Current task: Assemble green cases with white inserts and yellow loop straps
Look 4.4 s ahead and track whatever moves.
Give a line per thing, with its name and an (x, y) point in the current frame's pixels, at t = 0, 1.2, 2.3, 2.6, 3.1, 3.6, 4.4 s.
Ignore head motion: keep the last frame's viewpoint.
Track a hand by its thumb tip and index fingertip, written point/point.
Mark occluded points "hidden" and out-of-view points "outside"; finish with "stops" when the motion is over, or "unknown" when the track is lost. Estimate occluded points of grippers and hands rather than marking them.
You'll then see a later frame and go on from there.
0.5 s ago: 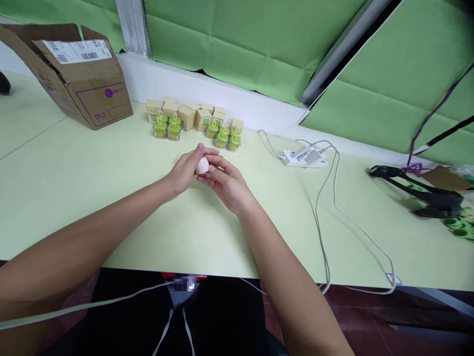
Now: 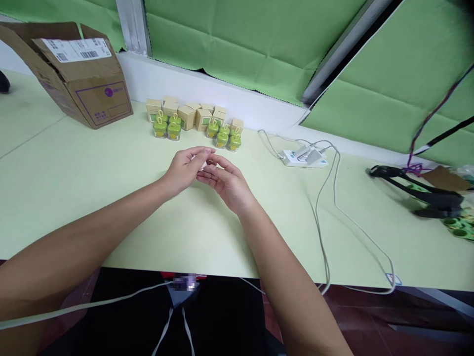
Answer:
pinkish-white egg-shaped sponge insert: (204, 165) (191, 154) (186, 154) (189, 157) (192, 160) (208, 164) (241, 167)
left hand: (214, 148)/(215, 154) (211, 159)/(199, 150) (211, 140)/(196, 165) (215, 149)/(204, 166) (221, 150)/(201, 168) (207, 135)/(220, 156) (197, 159)/(203, 162)
right hand: (205, 165)/(204, 157) (223, 155)/(220, 159) (217, 156)/(215, 161) (217, 155)/(215, 161) (214, 165)/(212, 161) (209, 171)/(211, 157) (237, 170)/(238, 164)

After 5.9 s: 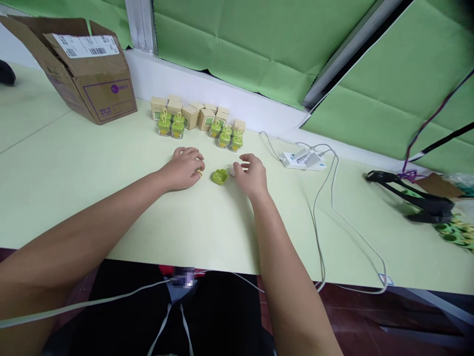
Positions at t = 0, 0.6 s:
right hand: (236, 163)/(238, 159) (259, 152)/(253, 152)

